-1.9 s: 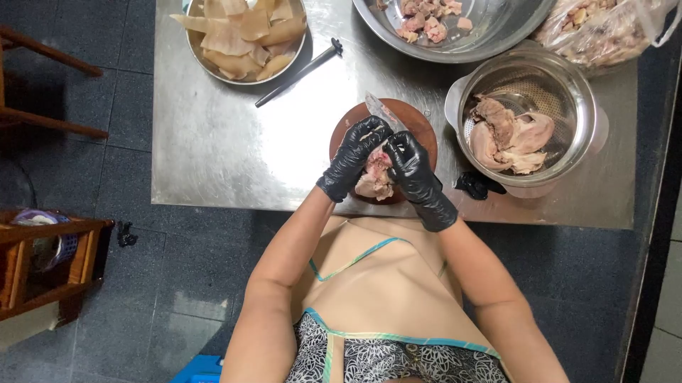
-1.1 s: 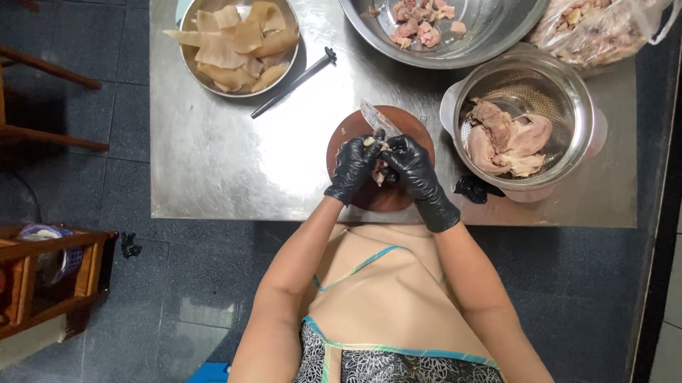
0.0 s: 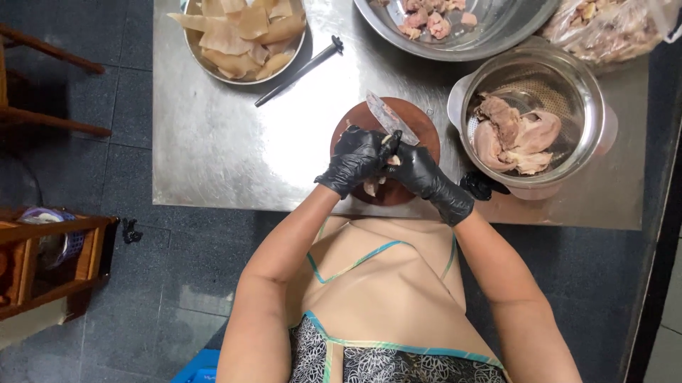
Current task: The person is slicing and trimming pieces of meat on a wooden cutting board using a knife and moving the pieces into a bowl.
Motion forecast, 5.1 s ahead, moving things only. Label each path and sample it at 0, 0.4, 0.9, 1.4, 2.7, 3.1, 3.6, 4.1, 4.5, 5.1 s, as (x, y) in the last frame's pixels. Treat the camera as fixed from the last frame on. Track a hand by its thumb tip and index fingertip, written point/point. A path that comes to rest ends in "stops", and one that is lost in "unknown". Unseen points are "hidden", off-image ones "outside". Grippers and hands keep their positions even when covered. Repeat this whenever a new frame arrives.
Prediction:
bony piece of meat: (378, 173) (379, 182) (378, 166) (371, 169) (373, 166) (383, 172) (392, 175) (390, 179) (391, 165) (391, 164)
left hand: (392, 143)/(383, 149) (406, 135)/(401, 153) (380, 120)/(391, 128) (366, 126)/(375, 135) (378, 146)/(375, 133) (380, 159)/(381, 147) (381, 155)/(384, 124) (389, 156)/(388, 150) (396, 135)/(393, 154) (386, 151)/(387, 131)
right hand: (376, 167)/(383, 148) (388, 154)/(389, 152) (372, 136)/(369, 129) (367, 147)/(367, 141) (365, 165)/(368, 155) (378, 160)/(375, 160) (388, 160)/(388, 160) (386, 164)/(391, 163) (386, 173)/(394, 171) (385, 159)/(390, 144)

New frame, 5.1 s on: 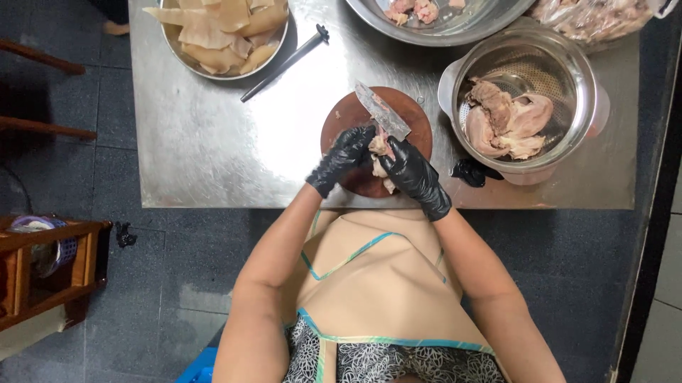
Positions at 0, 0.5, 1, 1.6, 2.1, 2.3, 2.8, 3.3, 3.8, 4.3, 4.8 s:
bony piece of meat: (382, 157) (385, 147) (375, 158) (380, 156) (376, 170) (376, 169) (375, 174) (381, 172) (380, 174) (378, 167) (380, 168)
left hand: (376, 144)/(377, 123) (380, 157)/(381, 138) (381, 151)/(379, 129) (383, 144)/(382, 128) (383, 152)/(386, 153) (384, 149)/(380, 156) (384, 153)/(381, 139) (379, 151)/(375, 142) (385, 145)/(384, 137) (376, 132)/(374, 126) (375, 133)/(376, 130)
right hand: (375, 153)/(380, 138) (386, 141)/(392, 134) (372, 161)/(375, 154) (380, 162)/(382, 153) (375, 176)/(382, 177) (365, 167)/(374, 170) (373, 149)/(376, 133) (377, 142)/(377, 136) (381, 128)/(379, 130) (375, 136)/(374, 133) (376, 141)/(375, 136)

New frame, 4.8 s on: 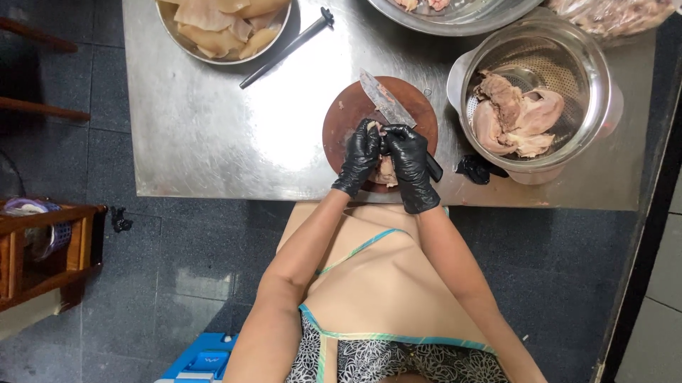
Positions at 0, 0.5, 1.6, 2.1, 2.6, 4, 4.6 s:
black-handled kitchen knife: (394, 113) (394, 113) (394, 113) (394, 113) (394, 113) (365, 126) (373, 125)
left hand: (380, 126)/(381, 123) (370, 120)/(373, 119) (376, 123)/(369, 116) (374, 129)/(366, 123) (374, 124)/(369, 117) (378, 137)/(378, 131) (388, 131)/(387, 129)
right hand: (380, 135)/(379, 131) (374, 134)/(373, 127) (381, 134)/(381, 122) (374, 132)/(373, 117) (384, 135)/(384, 117) (377, 150)/(382, 125) (381, 144)/(386, 127)

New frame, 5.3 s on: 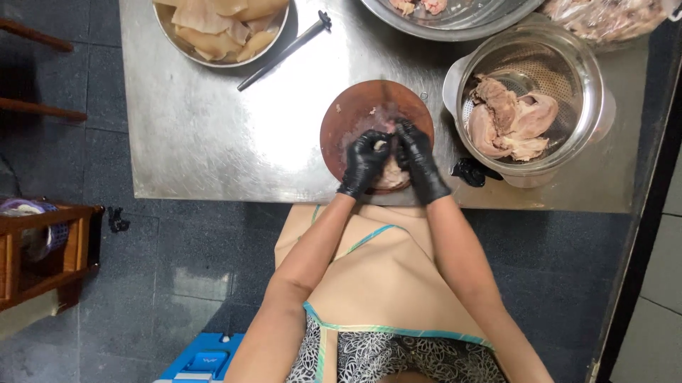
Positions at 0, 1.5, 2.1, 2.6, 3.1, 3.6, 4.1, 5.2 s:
black-handled kitchen knife: (388, 123) (398, 145) (374, 152) (360, 142) (423, 164) (414, 162) (365, 159) (358, 141)
bony piece of meat: (390, 166) (367, 141) (370, 146) (373, 147) (380, 148) (375, 149) (361, 152) (358, 147)
boneless chunk of meat: hidden hidden hidden (348, 146) (375, 106) (368, 105) stops
left hand: (388, 143)/(387, 136) (359, 128)/(359, 118) (366, 168)/(349, 139) (364, 143)/(346, 129) (377, 124)/(363, 88) (367, 153)/(361, 141) (352, 162)/(344, 142) (346, 150)/(343, 138)
right hand: (398, 126)/(396, 124) (406, 178)/(406, 167) (394, 188)/(382, 159) (380, 179)/(371, 153) (431, 199)/(431, 172) (417, 195)/(417, 180) (378, 197)/(372, 177) (371, 172)/(369, 153)

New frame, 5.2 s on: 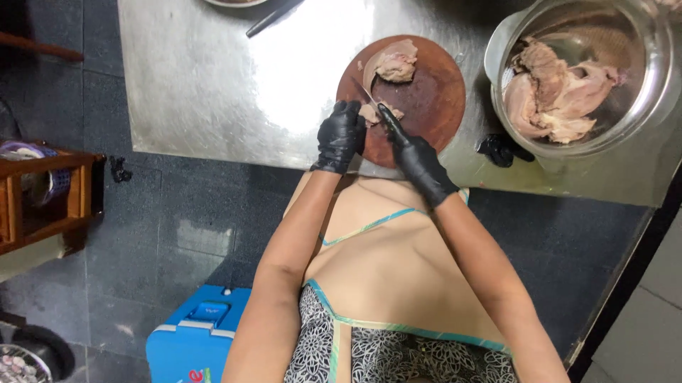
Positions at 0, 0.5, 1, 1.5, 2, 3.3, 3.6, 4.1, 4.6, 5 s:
black-handled kitchen knife: (378, 109) (377, 113) (371, 108) (463, 77) (454, 95) stops
bony piece of meat: (376, 114) (374, 118) (379, 112) (390, 120) (407, 138) (408, 148) (411, 165) (411, 168) (413, 152) (393, 122)
left hand: (363, 117)/(360, 103) (374, 128)/(362, 113) (368, 131)/(367, 116) (378, 131)/(378, 114) (402, 135)/(406, 120) (410, 137)/(407, 124) (411, 150)/(407, 143) (415, 136)/(416, 152) (409, 121)/(412, 118) (385, 103)/(384, 93)
right hand: (389, 144)/(389, 122) (390, 149)/(388, 125) (384, 144)/(381, 114) (453, 105)/(462, 93) (402, 136)/(408, 118) (407, 145)/(410, 141) (402, 167)/(403, 154) (403, 179)/(406, 162) (414, 140)/(419, 136) (389, 112)/(401, 96)

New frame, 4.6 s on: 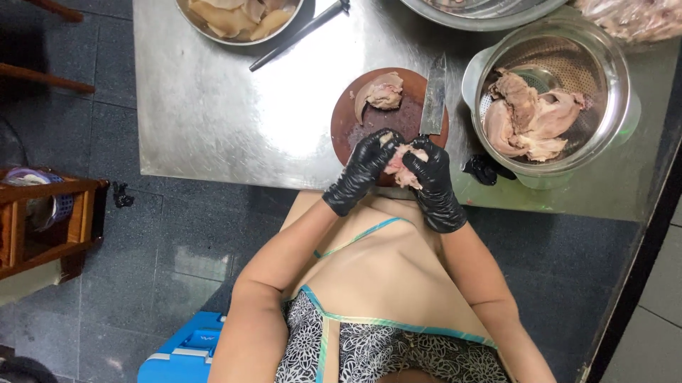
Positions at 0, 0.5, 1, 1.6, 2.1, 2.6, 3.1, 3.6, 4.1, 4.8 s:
bony piece of meat: (402, 165) (382, 137) (383, 146) (404, 157) (405, 147) (394, 143) (397, 147) (382, 148) (384, 149) (385, 157)
left hand: (397, 136)/(399, 133) (374, 120)/(374, 112) (377, 119)/(375, 103) (407, 132)/(392, 96) (400, 148)/(397, 127) (390, 148)/(383, 140) (388, 153)/(388, 132) (384, 156)/(376, 140) (385, 158)/(374, 131) (385, 154)/(380, 140)
right hand: (403, 154)/(407, 151) (378, 129)/(389, 115) (385, 128)/(376, 104) (380, 128)/(361, 115) (418, 124)/(415, 121) (406, 133)/(411, 119) (398, 136)/(405, 125) (389, 135)/(397, 134) (381, 156)/(386, 134) (385, 160)/(387, 136)

